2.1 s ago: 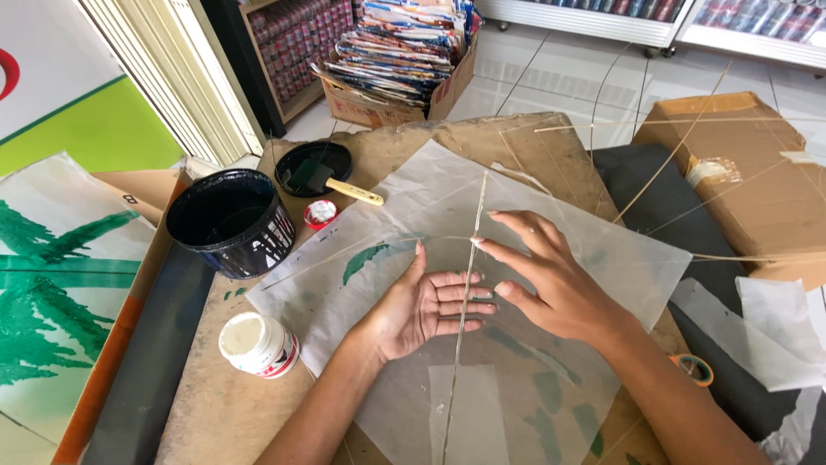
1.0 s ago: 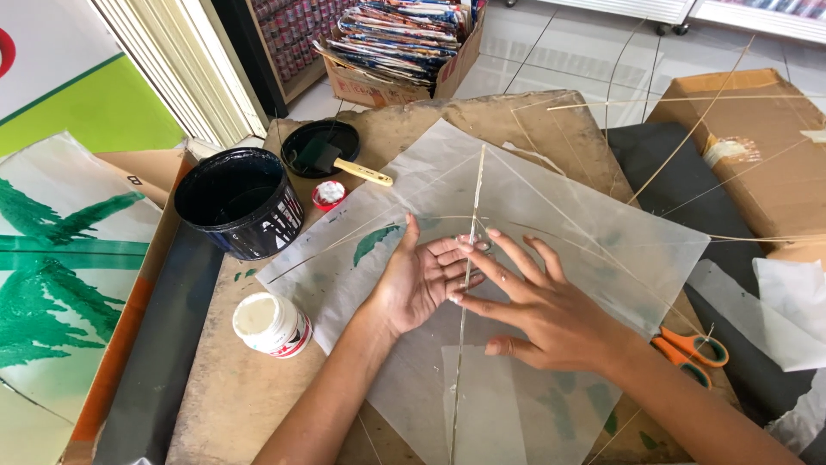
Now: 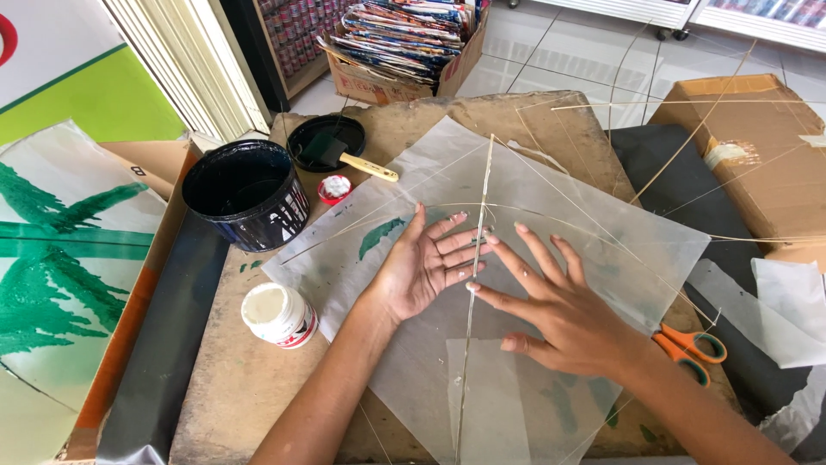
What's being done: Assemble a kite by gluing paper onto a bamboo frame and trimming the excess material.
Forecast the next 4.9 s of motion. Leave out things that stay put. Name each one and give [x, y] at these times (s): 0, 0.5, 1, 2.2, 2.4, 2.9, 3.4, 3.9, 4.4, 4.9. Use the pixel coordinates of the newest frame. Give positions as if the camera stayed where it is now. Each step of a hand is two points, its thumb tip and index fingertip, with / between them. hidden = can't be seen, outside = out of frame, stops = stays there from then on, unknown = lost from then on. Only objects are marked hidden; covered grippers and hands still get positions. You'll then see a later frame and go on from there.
left hand: [420, 202]/[469, 217] [419, 200]/[468, 210] [435, 205]/[476, 217] [452, 213]/[468, 219] [453, 213]/[470, 217] [453, 220]/[467, 218] [452, 217]/[465, 215] [453, 221]/[465, 219] [451, 222]/[463, 223] [448, 213]/[459, 214]
right hand: [501, 348]/[471, 294] [490, 408]/[449, 344] [490, 379]/[462, 312] [491, 393]/[450, 341] [486, 354]/[463, 303] [480, 374]/[457, 325] [501, 434]/[464, 357] [494, 417]/[462, 349] outside/[462, 442] outside

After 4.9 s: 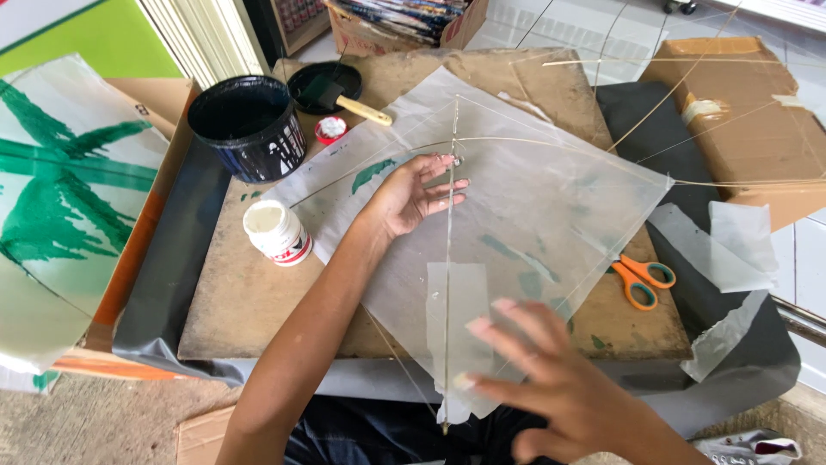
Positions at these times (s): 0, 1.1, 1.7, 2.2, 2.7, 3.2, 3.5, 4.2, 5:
bamboo kite frame with string outline: [450, 213] [534, 91] [471, 89] [454, 144] [458, 158] [508, 143] [505, 134] [494, 169] [468, 201]
left hand: [438, 157]/[449, 159] [461, 67]/[528, 59] [387, 75]/[466, 55] [326, 103]/[410, 104] [306, 111]/[365, 117] [202, 61]/[267, 75] [276, 62]/[301, 72] [392, 133]/[385, 106] [386, 148]/[390, 145]
right hand: [524, 462]/[465, 387] [539, 98]/[655, 28] [516, 78]/outside [544, 68]/outside [575, 52]/outside [605, 73]/outside [605, 81]/[576, 9] [568, 112]/[543, 56] [523, 135]/[499, 95]

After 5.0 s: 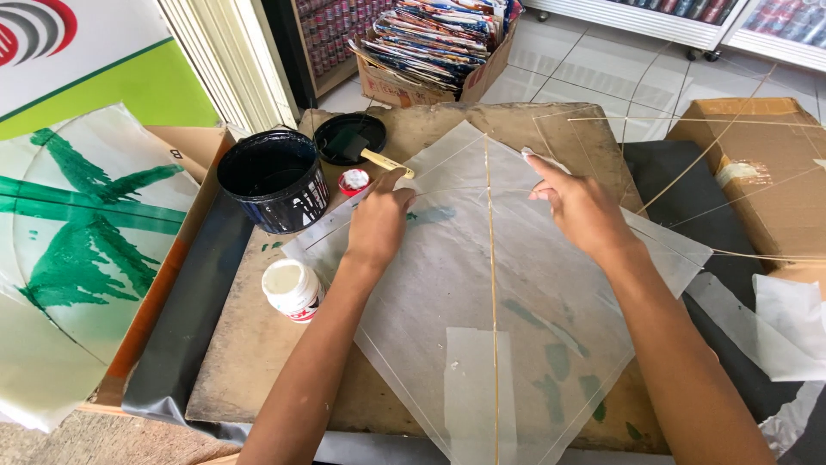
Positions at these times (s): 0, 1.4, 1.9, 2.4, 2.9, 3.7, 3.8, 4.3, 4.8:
right hand: [551, 196]/[527, 156] [542, 202]/[520, 166] [556, 199]/[524, 165] [561, 199]/[527, 164] [559, 200]/[526, 169] [541, 202]/[517, 173] [542, 201]/[517, 174] [538, 208]/[517, 183] [535, 213]/[512, 185]

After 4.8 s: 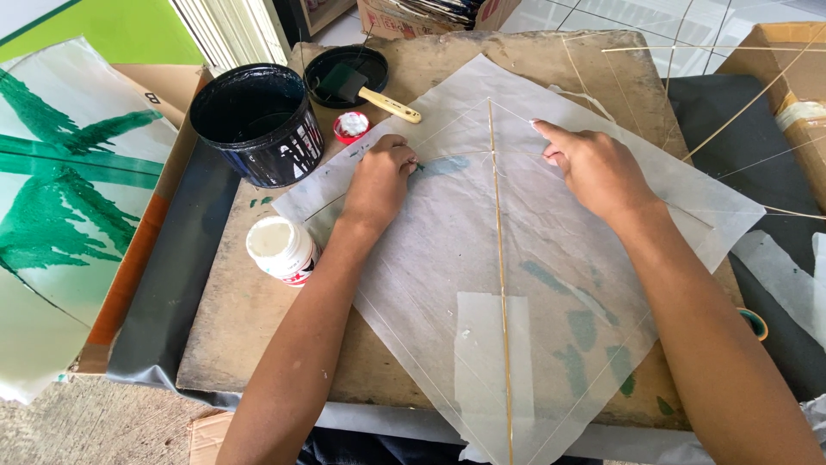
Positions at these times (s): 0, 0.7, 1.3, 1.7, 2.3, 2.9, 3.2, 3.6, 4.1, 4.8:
left hand: [409, 164]/[416, 159] [407, 168]/[415, 159] [404, 168]/[411, 160] [404, 170]/[410, 161] [401, 169]/[409, 161] [412, 170]/[419, 158] [457, 193]/[463, 168] [458, 191]/[464, 154] [452, 190]/[453, 148] [446, 180]/[453, 144]
right hand: [559, 162]/[534, 129] [560, 163]/[539, 130] [560, 163]/[540, 131] [560, 163]/[541, 133] [561, 163]/[541, 136] [560, 164]/[538, 134] [540, 177]/[518, 129] [500, 200]/[496, 131] [492, 209]/[486, 141] [493, 205]/[483, 134]

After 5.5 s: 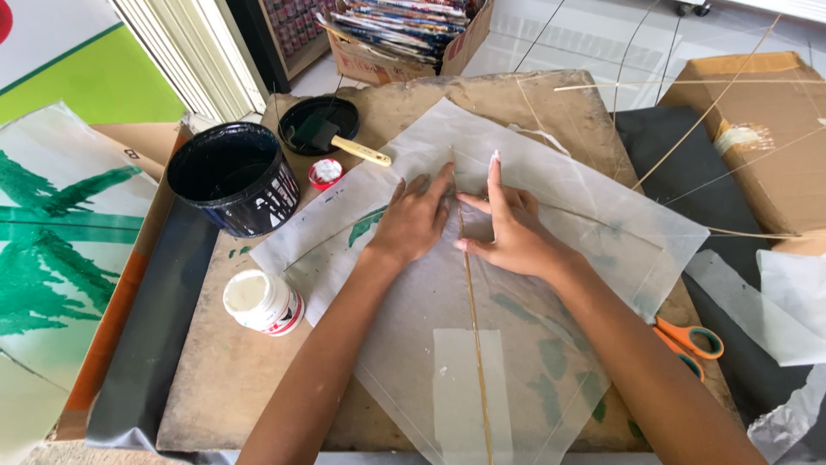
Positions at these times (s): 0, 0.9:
left hand: [445, 204]/[450, 163] [447, 194]/[464, 143]

